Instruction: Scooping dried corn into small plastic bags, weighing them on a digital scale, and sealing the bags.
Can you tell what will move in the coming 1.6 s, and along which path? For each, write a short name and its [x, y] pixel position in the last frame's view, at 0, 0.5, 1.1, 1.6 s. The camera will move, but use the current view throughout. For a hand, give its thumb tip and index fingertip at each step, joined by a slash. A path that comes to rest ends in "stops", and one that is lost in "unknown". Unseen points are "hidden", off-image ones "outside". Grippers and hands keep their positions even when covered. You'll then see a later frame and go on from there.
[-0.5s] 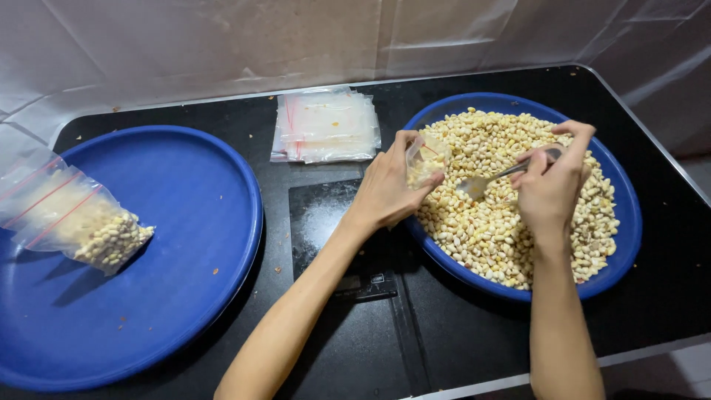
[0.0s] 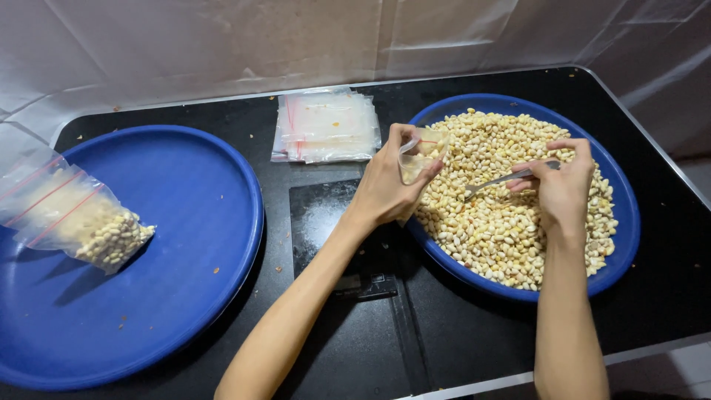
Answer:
small plastic zip bag of corn: [422, 160] [426, 157] [432, 150] [435, 151]
left hand: [441, 163]/[418, 143] [444, 162]/[420, 146] [454, 185]/[419, 127] [431, 178]/[423, 137]
right hand: [533, 164]/[549, 146] [521, 154]/[534, 139] [431, 190]/[438, 154] [412, 195]/[427, 155]

